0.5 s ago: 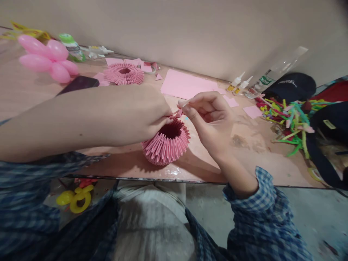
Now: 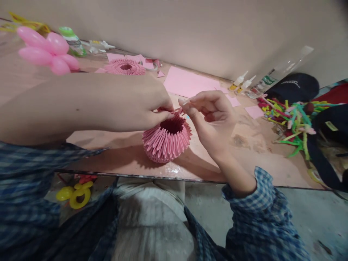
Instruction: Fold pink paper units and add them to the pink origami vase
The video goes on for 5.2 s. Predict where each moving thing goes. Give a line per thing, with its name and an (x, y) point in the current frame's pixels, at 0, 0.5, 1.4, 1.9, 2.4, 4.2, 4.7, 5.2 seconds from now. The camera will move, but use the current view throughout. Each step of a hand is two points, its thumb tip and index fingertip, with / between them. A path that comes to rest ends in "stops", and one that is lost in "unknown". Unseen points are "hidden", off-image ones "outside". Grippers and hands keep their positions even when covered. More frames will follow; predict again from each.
pink origami vase: hidden (167, 138) hidden hidden hidden (170, 143) (168, 144) (173, 131)
small folded pink paper unit: (178, 111) (180, 112) (192, 107) (192, 107) (189, 108) hidden hidden hidden
right hand: (185, 103)/(189, 103) (185, 104)/(190, 106) (196, 97)/(198, 100) (196, 97)/(198, 102) (191, 102)/(192, 107) unknown

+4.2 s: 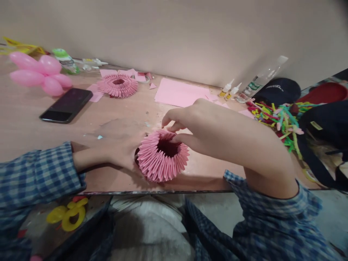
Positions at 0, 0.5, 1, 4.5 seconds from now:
pink origami vase: (163, 154) (162, 156) (165, 143) (171, 130)
left hand: (149, 177)/(168, 137) (152, 175)/(161, 150) (155, 163)/(167, 134) (166, 148)/(177, 123)

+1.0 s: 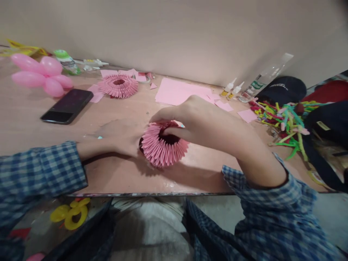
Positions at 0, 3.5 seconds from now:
pink origami vase: (165, 144) (171, 131)
left hand: (155, 165)/(167, 135) (166, 149)/(178, 123)
right hand: (167, 125)/(158, 134) (176, 109)/(157, 114)

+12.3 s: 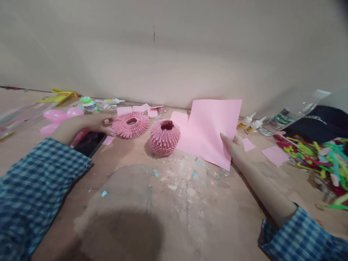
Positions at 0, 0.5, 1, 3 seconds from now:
large pink paper sheet: (211, 131) (210, 132) (208, 133) (199, 133)
small pink paper slip: (109, 139) (119, 132) (131, 122) (128, 96)
right hand: (219, 133)/(220, 133) (219, 133)/(220, 133) (224, 131)/(237, 122) (193, 158)/(190, 153)

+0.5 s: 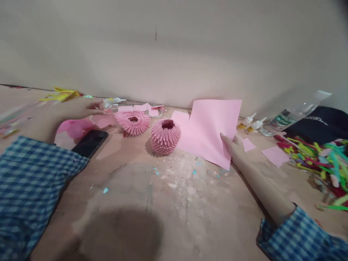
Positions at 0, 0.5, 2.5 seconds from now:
large pink paper sheet: (211, 131) (209, 133) (200, 133)
small pink paper slip: (120, 130) (133, 120) (130, 95)
right hand: (220, 133)/(221, 133) (225, 131)/(238, 122) (193, 157)/(191, 153)

